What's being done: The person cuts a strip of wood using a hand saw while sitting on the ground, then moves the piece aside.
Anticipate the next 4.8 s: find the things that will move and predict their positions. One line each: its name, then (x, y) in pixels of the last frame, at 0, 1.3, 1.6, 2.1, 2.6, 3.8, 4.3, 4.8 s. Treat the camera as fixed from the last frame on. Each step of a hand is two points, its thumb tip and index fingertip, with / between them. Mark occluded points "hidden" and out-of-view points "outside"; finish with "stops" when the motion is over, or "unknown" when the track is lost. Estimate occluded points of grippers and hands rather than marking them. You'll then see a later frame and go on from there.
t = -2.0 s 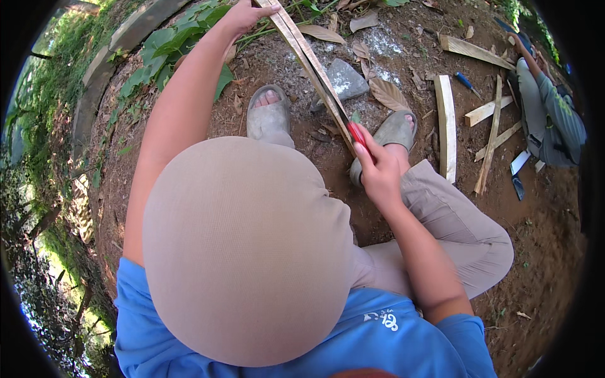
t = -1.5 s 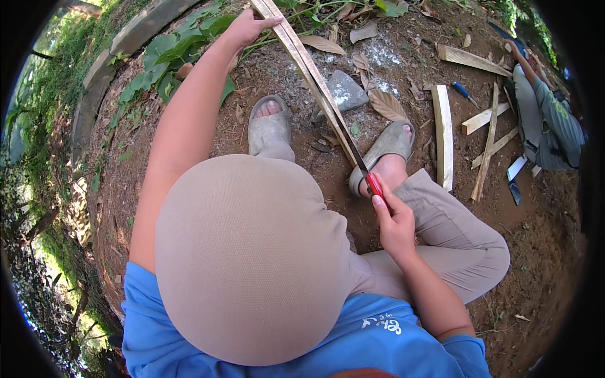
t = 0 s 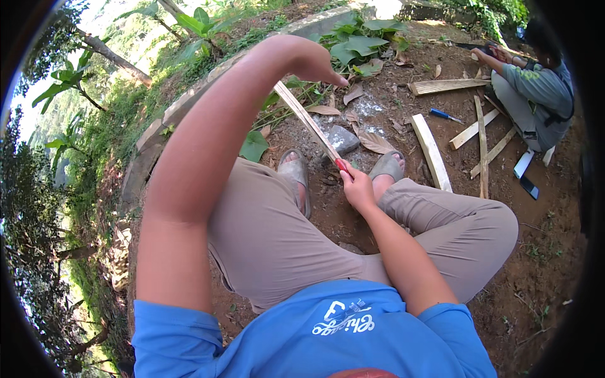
hand saw with red handle: (337, 159) hidden (336, 160) (344, 163) (341, 164) (345, 136) (347, 140) (348, 147)
long pale wooden strip: (310, 125) (310, 125) (310, 125) (310, 125) (308, 127) (326, 113) stops
left hand: (344, 86)/(313, 72) (318, 147)/(293, 130) (307, 119)/(282, 109) (316, 121)/(292, 106) (283, 84)/(266, 96) (272, 45)/(260, 43) (266, 90)/(252, 89) (247, 120)/(235, 116)
right hand: (343, 172)/(343, 159) (330, 159)/(331, 149) (345, 173)/(345, 159) (358, 178)/(356, 165) (350, 185)/(351, 170) (352, 147)/(353, 138) (356, 152)/(357, 144) (358, 157)/(358, 147)

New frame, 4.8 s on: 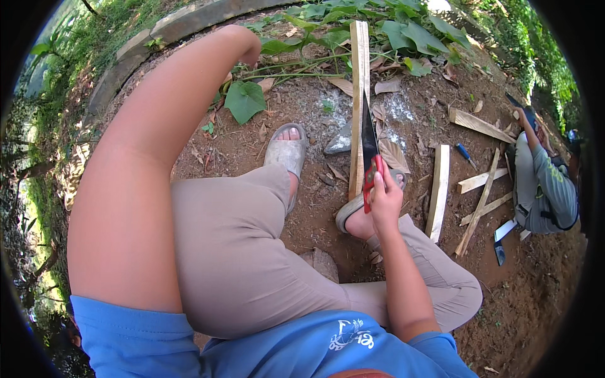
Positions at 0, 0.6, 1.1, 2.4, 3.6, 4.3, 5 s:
hand saw with red handle: (371, 154) (373, 172) (374, 169) (372, 115) (375, 166) (376, 172) (374, 157)
left hand: (257, 67)/(242, 57) (273, 60)/(256, 49) (286, 54)/(268, 43) (293, 51)/(283, 45) (293, 59)/(279, 47) (304, 54)/(288, 42) (300, 53)/(287, 42)
right hand: (378, 172)/(380, 158) (378, 190)/(380, 177) (385, 191)/(384, 179) (378, 129)/(379, 119) (383, 185)/(384, 172) (384, 193)/(385, 180) (382, 176)/(383, 164)

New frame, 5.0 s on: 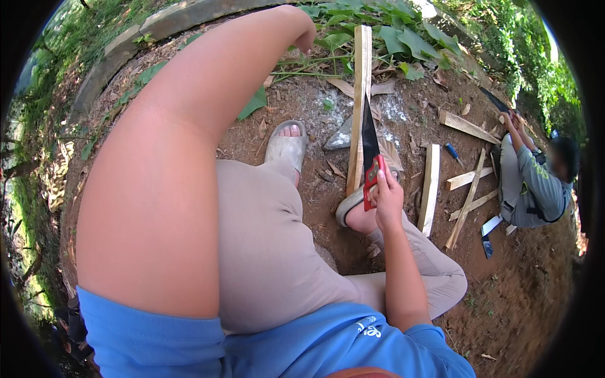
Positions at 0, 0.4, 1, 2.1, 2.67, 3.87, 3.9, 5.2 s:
hand saw with red handle: (372, 154) (370, 141) (374, 183) (370, 135) (373, 170) (370, 129) (371, 127) (369, 160)
right hand: (380, 172)/(380, 161) (379, 156)/(378, 145) (382, 208)/(382, 195) (379, 147)/(377, 138) (382, 191)/(381, 178) (379, 140)/(376, 132) (378, 135)/(375, 128) (377, 178)/(375, 168)

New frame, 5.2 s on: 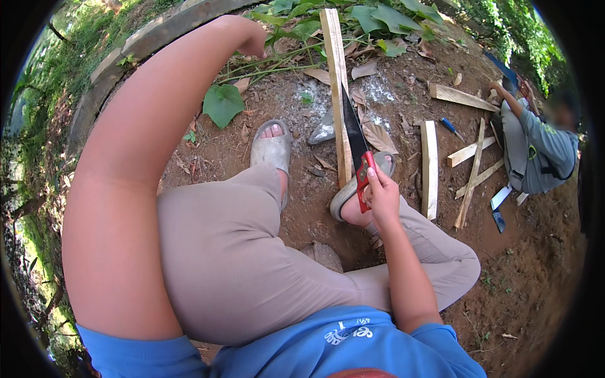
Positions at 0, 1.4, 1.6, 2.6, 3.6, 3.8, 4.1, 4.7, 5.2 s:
hand saw with red handle: (358, 149) (353, 128) (357, 136) (357, 134) (359, 129) (368, 141) (354, 124) (361, 126) (358, 127)
left hand: (264, 59)/(249, 47) (275, 60)/(258, 50) (275, 58)/(258, 47) (273, 67)/(254, 56) (272, 65)/(255, 54) (262, 68)/(246, 57) (262, 63)/(248, 52) (266, 69)/(251, 59) (263, 71)/(246, 63)
right hand: (369, 167)/(366, 156) (362, 143)/(359, 136) (365, 153)/(362, 145) (368, 153)/(362, 147) (374, 137)/(366, 145) (384, 146)/(376, 155) (368, 134)/(358, 139) (374, 137)/(364, 145) (371, 142)/(360, 146)

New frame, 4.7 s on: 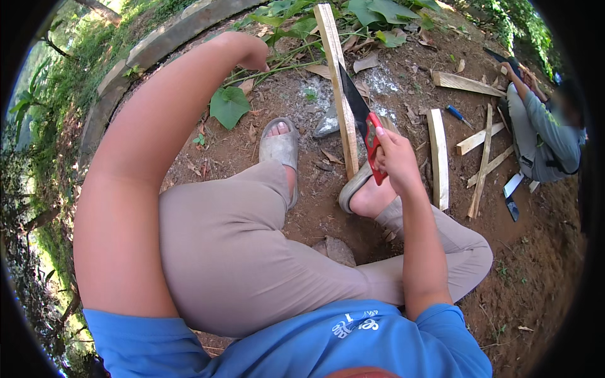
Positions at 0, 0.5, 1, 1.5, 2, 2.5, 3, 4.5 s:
right hand: (378, 128)/(369, 137) (376, 134)/(366, 138) (374, 137)/(364, 143) (375, 135)/(365, 143) (375, 130)/(363, 133) (370, 127)/(360, 136) (367, 126)/(359, 130) (367, 123)/(359, 133)

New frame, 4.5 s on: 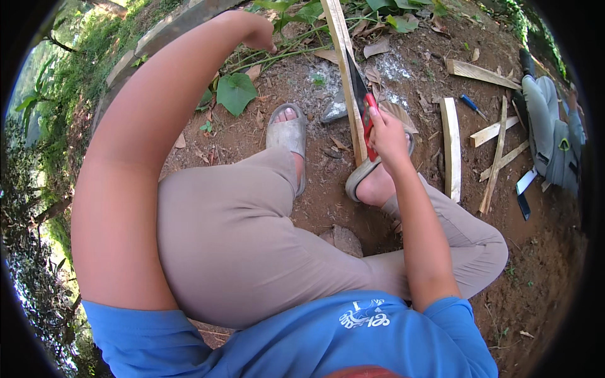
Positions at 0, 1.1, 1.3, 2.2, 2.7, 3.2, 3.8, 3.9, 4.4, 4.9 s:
hand saw with red handle: (362, 97) (368, 114) (368, 116) (371, 124) (372, 119) (371, 123) (360, 101) (366, 104) (363, 97) (361, 96)
right hand: (374, 109)/(366, 119) (383, 123)/(374, 135) (379, 122)/(370, 131) (385, 131)/(376, 144) (380, 126)/(371, 133) (383, 131)/(374, 138) (374, 119)/(366, 127) (376, 119)/(367, 127) (375, 112)/(372, 116) (377, 115)/(374, 120)

